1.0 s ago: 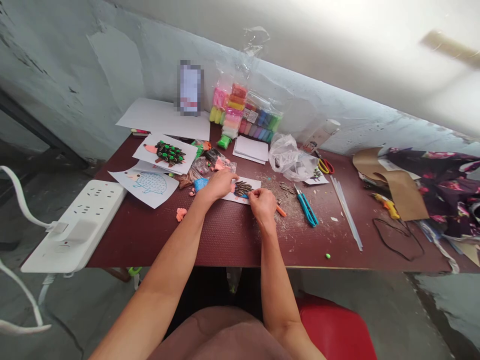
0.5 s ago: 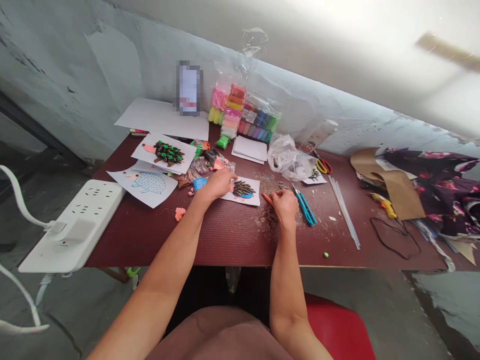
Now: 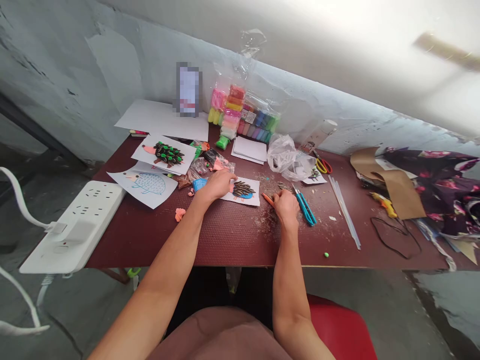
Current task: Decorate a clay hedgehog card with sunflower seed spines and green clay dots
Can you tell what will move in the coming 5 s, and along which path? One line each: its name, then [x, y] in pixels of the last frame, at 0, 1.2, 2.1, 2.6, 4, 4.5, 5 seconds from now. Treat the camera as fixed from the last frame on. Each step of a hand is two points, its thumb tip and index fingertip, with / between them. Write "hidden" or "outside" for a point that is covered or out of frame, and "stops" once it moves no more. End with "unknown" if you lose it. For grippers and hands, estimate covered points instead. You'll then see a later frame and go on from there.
right hand: [276, 196]/[275, 198] [256, 192]/[256, 198] [248, 196]/[245, 201] [248, 197]/[245, 202] [278, 198]/[278, 198] [279, 197]/[279, 200] [258, 197]/[254, 196]

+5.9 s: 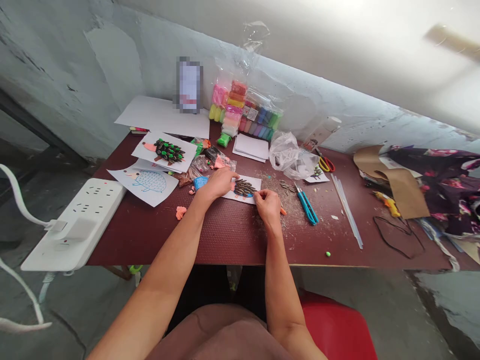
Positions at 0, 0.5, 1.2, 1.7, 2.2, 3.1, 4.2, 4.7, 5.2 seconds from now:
right hand: [256, 193]/[253, 198] [256, 194]/[253, 200] [275, 197]/[274, 199] [276, 194]/[274, 194] [258, 198]/[254, 198] [254, 194]/[252, 195] [254, 194]/[251, 198] [281, 199]/[281, 204] [276, 199]/[276, 202]

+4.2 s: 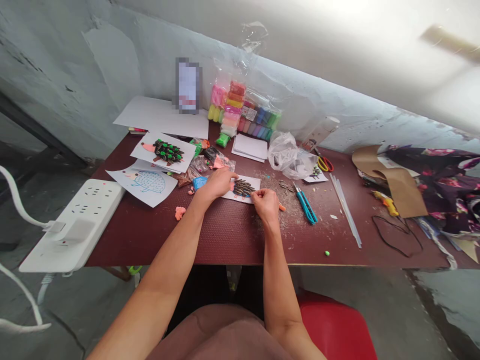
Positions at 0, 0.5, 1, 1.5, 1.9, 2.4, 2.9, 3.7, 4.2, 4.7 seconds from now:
dark sunflower seed: hidden hidden hidden [261, 193] [251, 194] [250, 194] [250, 194] hidden hidden hidden
right hand: [253, 194]/[251, 198] [280, 199]/[280, 204] [275, 199]/[275, 202] [263, 194]/[261, 195] [253, 197]/[250, 198] [252, 196]/[250, 199] [251, 196]/[251, 202] [253, 195]/[251, 201] [258, 189]/[254, 191] [258, 191]/[254, 192]

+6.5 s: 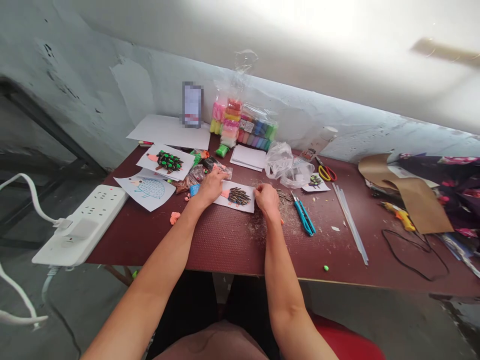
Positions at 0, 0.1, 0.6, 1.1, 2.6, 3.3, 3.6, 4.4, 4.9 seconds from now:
left hand: [218, 180]/[228, 177] [218, 181]/[229, 178] [219, 175]/[228, 176] [220, 178]/[231, 177] [218, 182]/[230, 179] [219, 172]/[230, 168] [211, 163]/[219, 162] [202, 160]/[209, 158] [202, 159]/[208, 158]
right hand: [257, 191]/[254, 191] [257, 191]/[254, 190] [262, 189]/[259, 188] [256, 185]/[250, 184] [259, 189]/[248, 182] [236, 187]/[232, 185] [207, 200]/[206, 202] [196, 196]/[194, 198] [187, 197]/[186, 198]

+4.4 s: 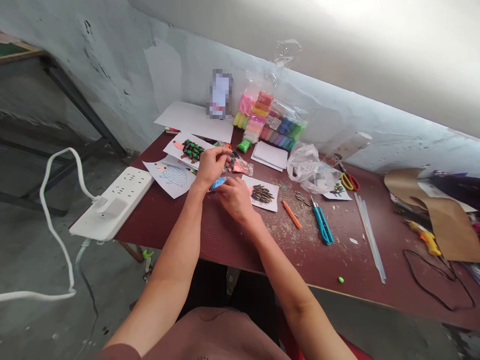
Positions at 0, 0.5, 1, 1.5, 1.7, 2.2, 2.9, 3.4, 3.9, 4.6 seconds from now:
left hand: [226, 155]/[233, 153] [227, 153]/[233, 153] [255, 177]/[249, 184] [248, 178]/[234, 180] [240, 176]/[238, 174] [230, 186]/[229, 190] [223, 180]/[231, 176] [216, 176]/[224, 180] [192, 167]/[195, 165] [201, 169]/[204, 166]
right hand: [217, 190]/[214, 191] [208, 189]/[206, 190] [245, 178]/[244, 179] [240, 181]/[238, 183] [240, 185]/[237, 186] [234, 190]/[232, 189] [234, 188]/[230, 188] [224, 173]/[219, 173] [211, 174]/[209, 177] [223, 166]/[222, 169]

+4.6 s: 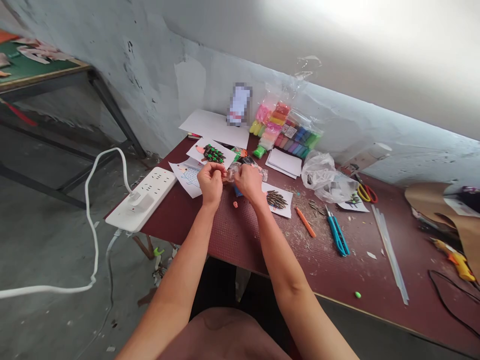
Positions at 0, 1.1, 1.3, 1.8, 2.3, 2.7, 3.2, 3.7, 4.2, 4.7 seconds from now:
small clear bag of brown clay: [228, 174] [258, 176] [259, 177] [256, 177] [255, 183] [253, 185] [244, 183] hidden hidden hidden
small piece of brown clay: hidden hidden hidden hidden hidden hidden [285, 178] [267, 183] stops
left hand: [219, 172]/[223, 170] [264, 175]/[256, 171] [263, 178]/[259, 175] [263, 176]/[254, 177] [265, 178]/[261, 179] [267, 182]/[261, 180] [243, 180]/[247, 180] [274, 182]/[266, 188] [270, 175]/[261, 186] [271, 179]/[262, 189]
right hand: [239, 171]/[237, 174] [263, 178]/[263, 180] [262, 178]/[264, 182] [260, 180]/[261, 181] [259, 181]/[257, 179] [259, 185]/[258, 186] [280, 176]/[279, 177] [261, 181]/[261, 185] stops

